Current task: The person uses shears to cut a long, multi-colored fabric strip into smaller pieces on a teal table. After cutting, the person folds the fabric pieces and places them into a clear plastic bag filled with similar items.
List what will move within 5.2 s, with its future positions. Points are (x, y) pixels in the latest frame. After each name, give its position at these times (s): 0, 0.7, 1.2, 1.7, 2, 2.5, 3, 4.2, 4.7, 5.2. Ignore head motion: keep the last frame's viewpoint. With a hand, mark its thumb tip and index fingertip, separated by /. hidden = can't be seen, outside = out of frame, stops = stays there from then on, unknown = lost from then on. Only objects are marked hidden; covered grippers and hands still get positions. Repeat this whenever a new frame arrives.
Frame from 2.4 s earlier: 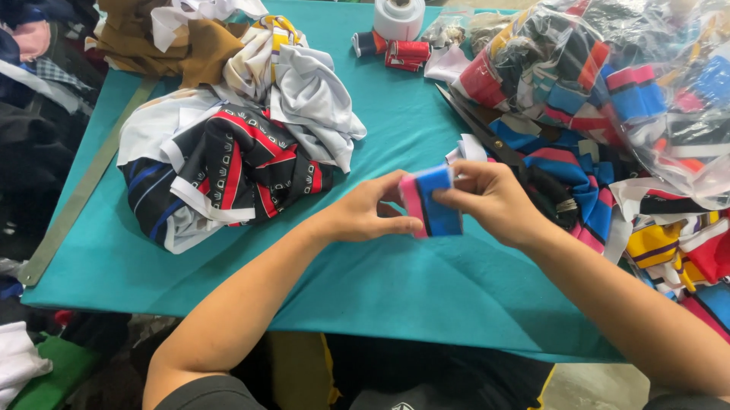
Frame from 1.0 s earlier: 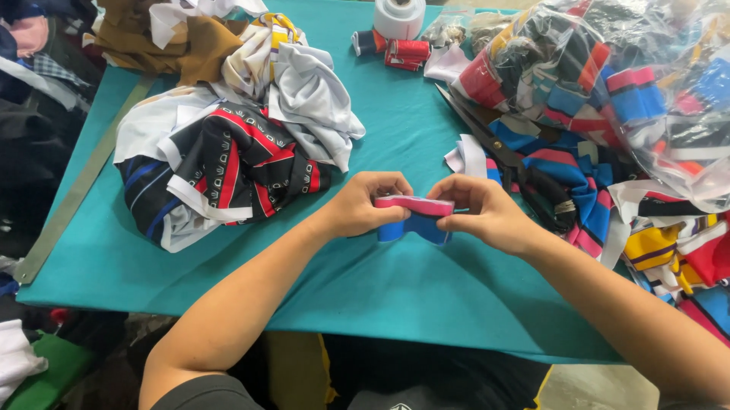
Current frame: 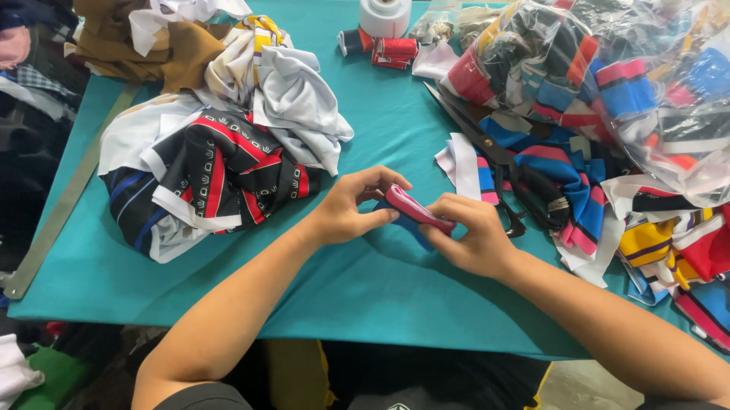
blue, black and pink striped fabric strip: (416, 216) (405, 218) (405, 219) (404, 236) (412, 231) (406, 225) (411, 227) (407, 229) (411, 226) (412, 223)
left hand: (400, 212)/(409, 188) (393, 200)/(391, 194) (398, 205)/(396, 207) (401, 222)/(404, 220) (415, 217)/(412, 196) (410, 211)/(407, 204) (408, 209)/(408, 200) (404, 206)/(407, 204) (408, 213)/(410, 192) (408, 209)/(407, 196)
right hand: (423, 222)/(417, 222) (418, 227)/(408, 212) (417, 233)/(415, 232) (417, 233)/(404, 215) (418, 219)/(412, 212) (419, 214)/(412, 203) (421, 209)/(417, 199) (422, 214)/(413, 201) (418, 209)/(415, 199) (420, 208)/(417, 195)

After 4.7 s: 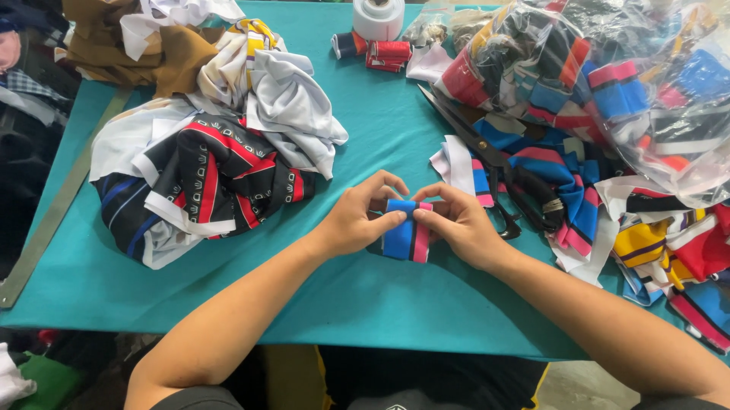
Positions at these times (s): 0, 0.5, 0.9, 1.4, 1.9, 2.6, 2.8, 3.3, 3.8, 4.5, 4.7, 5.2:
blue, black and pink striped fabric strip: (406, 229) (407, 226) (405, 222) (401, 219) (402, 218) (404, 222) (405, 222) (408, 212) (408, 209) (408, 204) (412, 208) (414, 204)
left hand: (403, 217)/(405, 195) (403, 212)/(402, 199) (395, 207)/(401, 197) (391, 205)/(403, 197) (380, 205)/(393, 197) (396, 213)/(392, 201) (397, 214)/(392, 200) (403, 204)/(403, 195) (399, 207)/(402, 193) (403, 215)/(397, 189) (408, 220)/(402, 197) (409, 212)/(405, 199)
right hand: (414, 212)/(410, 201) (416, 210)/(412, 198) (415, 212)/(409, 196) (417, 214)/(409, 199) (420, 211)/(408, 196) (415, 213)/(409, 190) (412, 211)/(406, 200) (414, 209)/(409, 193) (417, 210)/(408, 191) (416, 213)/(408, 185) (414, 209)/(407, 198) (413, 215)/(409, 200)

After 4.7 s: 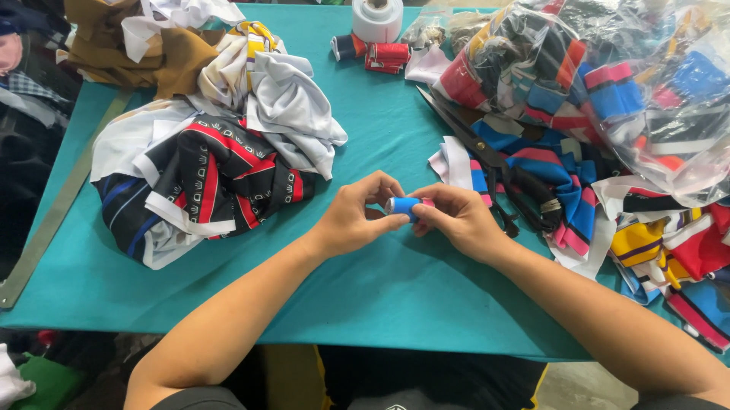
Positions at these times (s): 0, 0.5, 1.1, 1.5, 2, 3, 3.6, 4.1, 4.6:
blue, black and pink striped fabric strip: (411, 207) (413, 203) (413, 205) (418, 201) (456, 176) (478, 155) (500, 142) (454, 161) (442, 167)
left hand: (407, 220)/(401, 197) (408, 212)/(404, 198) (408, 205)/(395, 220) (410, 208)/(411, 206) (412, 198)/(418, 194) (458, 175)/(438, 203) (454, 182)/(444, 202) (511, 306)/(472, 244) (516, 298)/(500, 239)
right hand: (413, 208)/(406, 197) (412, 215)/(408, 200) (413, 212)/(404, 205) (415, 208)/(418, 196) (451, 179)/(459, 172) (476, 153)/(475, 153) (498, 138)/(499, 140) (475, 168)/(462, 155) (432, 235)/(419, 165)

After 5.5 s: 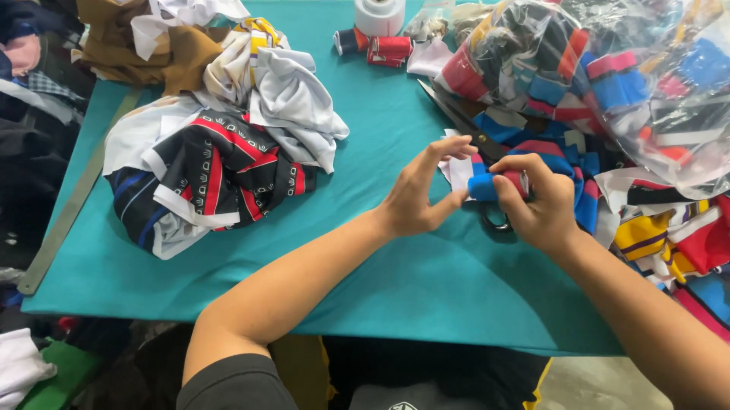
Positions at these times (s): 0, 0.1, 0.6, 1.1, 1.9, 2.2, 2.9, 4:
blue, black and pink striped fabric strip: (495, 186) (489, 187) (475, 186) (474, 189) (537, 163) (543, 168) outside outside
left hand: (464, 190)/(468, 144) (474, 214)/(482, 153) (470, 198)/(474, 177) (470, 198)/(474, 182) (518, 169)/(525, 153) (522, 173)/(540, 156) (558, 200)/(569, 184) (550, 192)/(560, 177)
right hand: (498, 178)/(498, 171) (492, 181)/(490, 174) (563, 180)/(571, 152) (509, 187)/(502, 179) (575, 166)/(550, 164) (532, 177)/(536, 148) outside (628, 224)/(607, 214)

